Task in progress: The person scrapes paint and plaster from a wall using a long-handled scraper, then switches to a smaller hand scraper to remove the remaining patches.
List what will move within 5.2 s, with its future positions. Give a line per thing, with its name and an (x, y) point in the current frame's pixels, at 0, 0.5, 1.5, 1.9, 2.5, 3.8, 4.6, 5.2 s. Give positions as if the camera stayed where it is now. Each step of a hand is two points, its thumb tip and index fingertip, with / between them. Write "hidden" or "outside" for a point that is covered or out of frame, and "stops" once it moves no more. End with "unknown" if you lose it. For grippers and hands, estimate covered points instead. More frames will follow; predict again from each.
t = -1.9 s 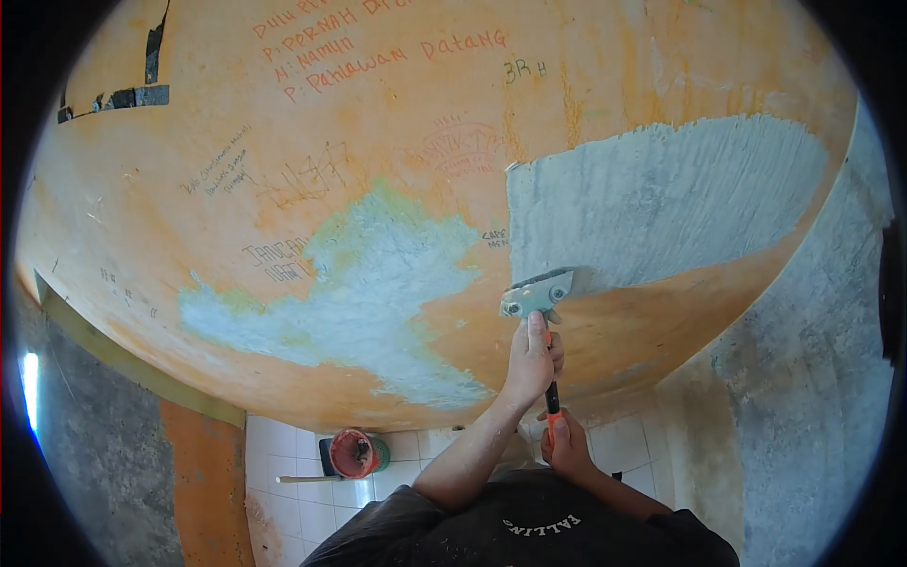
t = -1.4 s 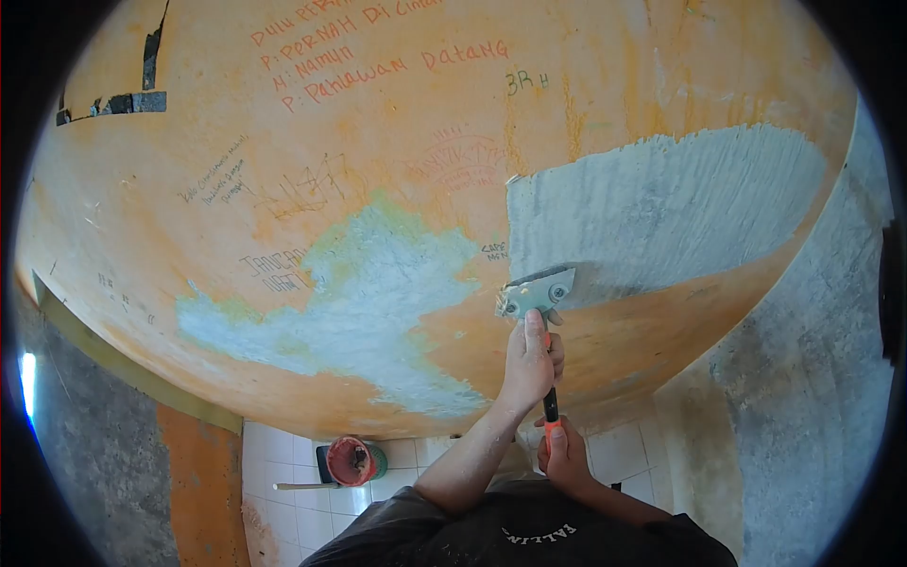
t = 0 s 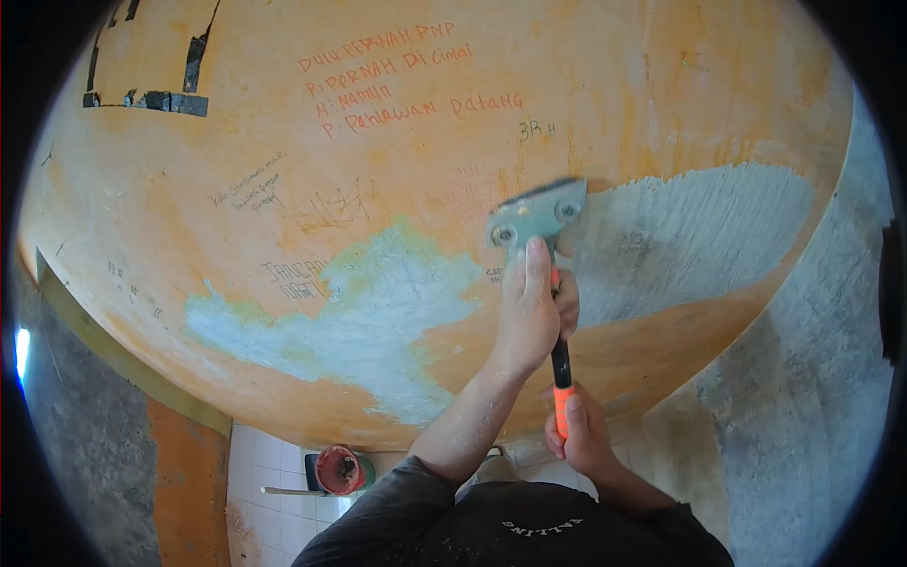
long-handled scraper with orange and black grip: (554, 305) (548, 346) (543, 327) (547, 330) (542, 401) (537, 373) (544, 316) (547, 403)
left hand: (528, 240)/(564, 257) (530, 291)/(558, 305) (532, 255)/(561, 278) (533, 259)/(563, 277) (535, 362)/(549, 373) (533, 320)/(544, 333) (538, 239)/(557, 266) (541, 355)/(555, 363)
right hand: (571, 395)/(543, 399) (557, 424)/(540, 426) (545, 414)/(523, 419) (558, 417)/(528, 420) (551, 452)/(531, 456) (537, 432)/(525, 440) (551, 399)/(528, 408) (562, 462)/(544, 464)

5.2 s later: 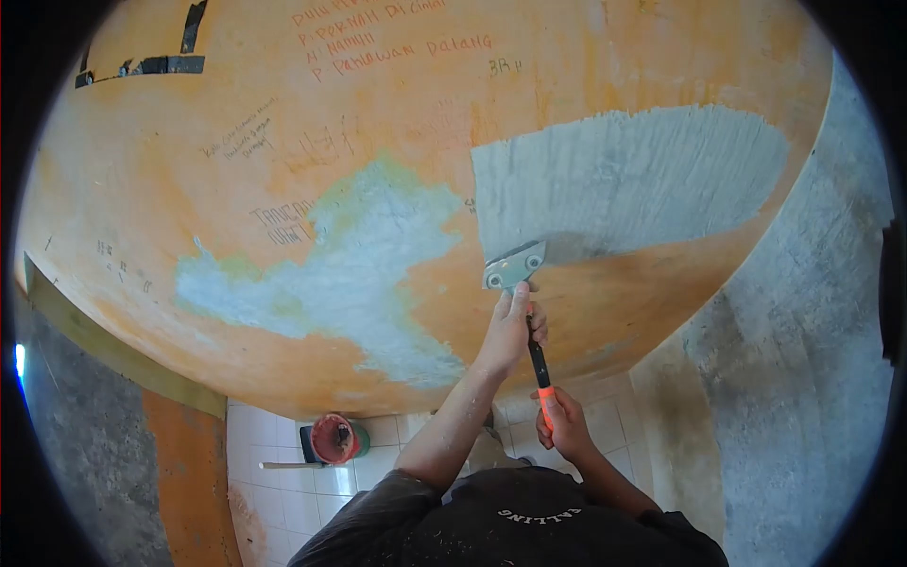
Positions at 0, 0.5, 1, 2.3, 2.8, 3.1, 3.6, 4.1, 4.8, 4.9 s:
long-handled scraper with orange and black grip: (531, 335) (527, 349) (529, 340) (531, 327) (524, 317) (516, 309) (513, 303) (515, 284) (514, 259) (516, 248)
left hand: (522, 283)/(536, 293) (513, 300)/(528, 316) (517, 292)/(527, 313) (522, 284)/(529, 306) (517, 271)/(522, 296) (512, 260)/(516, 290) (514, 254)/(515, 292) (515, 227)/(512, 274) (516, 192)/(511, 244) (517, 182)/(510, 237)
right hand: (551, 396)/(533, 401) (543, 398)/(528, 404) (536, 390)/(527, 388) (544, 383)/(543, 382) (535, 371)/(531, 371) (524, 371)/(518, 372) (518, 367)/(510, 366) (522, 358)/(512, 363) (516, 345)/(507, 354) (518, 338)/(508, 347)

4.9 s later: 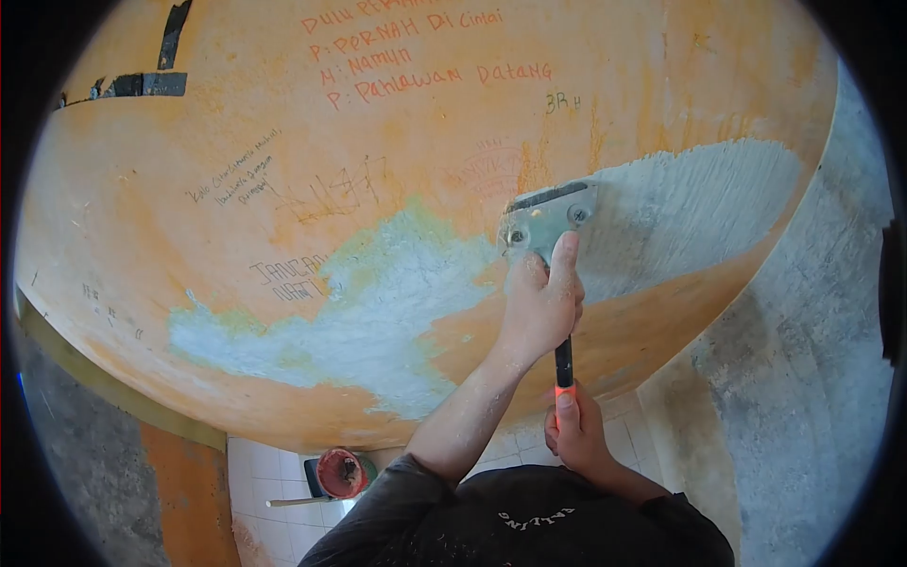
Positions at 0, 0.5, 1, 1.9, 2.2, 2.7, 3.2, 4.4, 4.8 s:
long-handled scraper with orange and black grip: (560, 303) (559, 307) (561, 381) (576, 379) (571, 375) (572, 370) (562, 370) (554, 364) (555, 367)
left hand: (567, 235)/(559, 296) (568, 233)/(558, 288) (557, 325)/(567, 337) (551, 331)/(565, 350) (551, 330)/(564, 349) (550, 328)/(566, 345) (549, 327)/(556, 352) (546, 310)/(549, 344) (550, 314)/(552, 344)
right hand: (559, 395)/(547, 403) (568, 391)/(544, 403) (572, 439)/(555, 429) (597, 425)/(592, 417) (593, 428)/(590, 420) (597, 421)/(596, 415) (580, 427)/(575, 422) (568, 421)/(558, 419) (568, 424)/(556, 425)

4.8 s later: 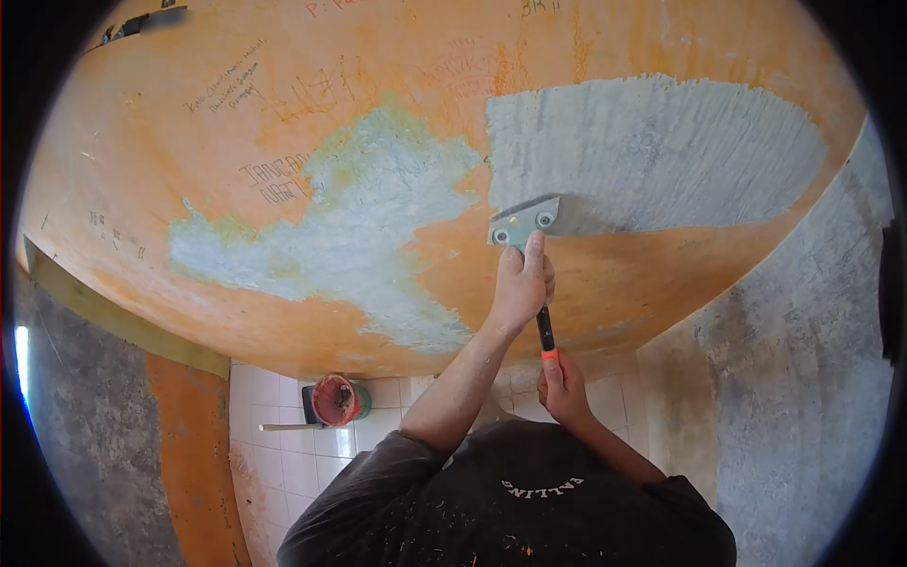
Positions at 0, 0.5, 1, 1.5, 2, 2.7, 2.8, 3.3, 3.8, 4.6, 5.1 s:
long-handled scraper with orange and black grip: (540, 293) (537, 292) (535, 290) (533, 292) (532, 292) (527, 287) (529, 284) (528, 270) (528, 283) (531, 272) (535, 233)
left hand: (537, 233)/(537, 267) (535, 222)/(533, 264) (535, 225)/(532, 267) (532, 228)/(528, 269) (532, 218)/(530, 265) (530, 213)/(527, 259) (532, 206)/(529, 254) (528, 193)/(520, 247) (529, 196)/(528, 243) (531, 178)/(534, 217) (537, 131)/(532, 180)
right hand: (548, 360)/(537, 360) (545, 358)/(534, 357) (541, 357)/(528, 358) (539, 359)/(528, 361) (540, 355)/(526, 358) (537, 356)/(520, 360) (539, 354)/(521, 358) (535, 348)/(518, 353) (536, 355)/(518, 361) (540, 351)/(520, 358) (539, 335)/(518, 342)

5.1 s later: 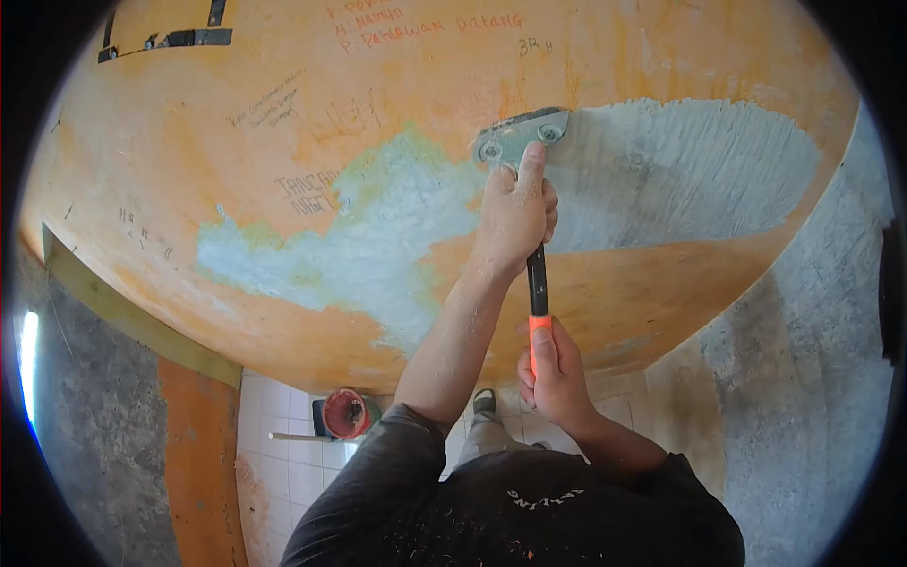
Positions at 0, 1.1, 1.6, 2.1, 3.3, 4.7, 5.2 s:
long-handled scraper with orange and black grip: (534, 244) (509, 340) (511, 344) (541, 334) (571, 301) (561, 300) (547, 297)
left hand: (534, 155)/(531, 198) (506, 295)/(510, 312) (504, 296)/(526, 316) (522, 281)/(543, 312) (524, 268)/(562, 277) (510, 267)/(548, 273) (494, 267)/(533, 272)
right hand: (539, 335)/(521, 343) (521, 392)/(513, 393) (504, 398)/(500, 390) (548, 389)/(539, 381) (614, 353)/(613, 328) (603, 350)/(605, 326) (593, 346)/(596, 321)

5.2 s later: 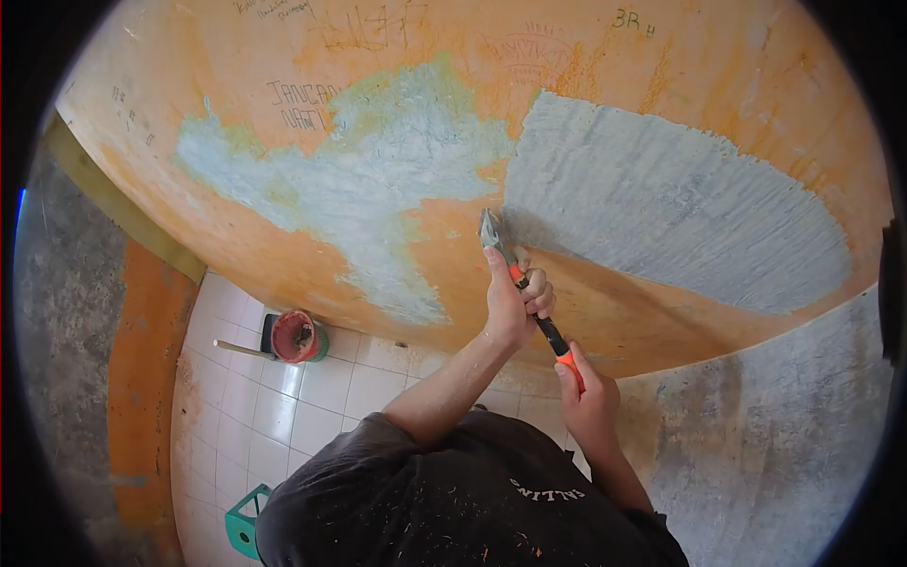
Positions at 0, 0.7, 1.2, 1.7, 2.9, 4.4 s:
long-handled scraper with orange and black grip: (533, 301) (519, 290) (513, 290) (456, 276) (464, 290) (394, 264)
left hand: (486, 248)/(528, 268) (464, 240)/(507, 257) (453, 239)/(497, 254) (402, 225)/(443, 240) (417, 233)/(457, 257) (349, 217)/(383, 233)
right hand: (563, 368)/(575, 343) (558, 355)/(569, 329) (547, 352)/(557, 324) (495, 337)/(508, 310) (492, 358)/(509, 334) (428, 328)/(446, 305)

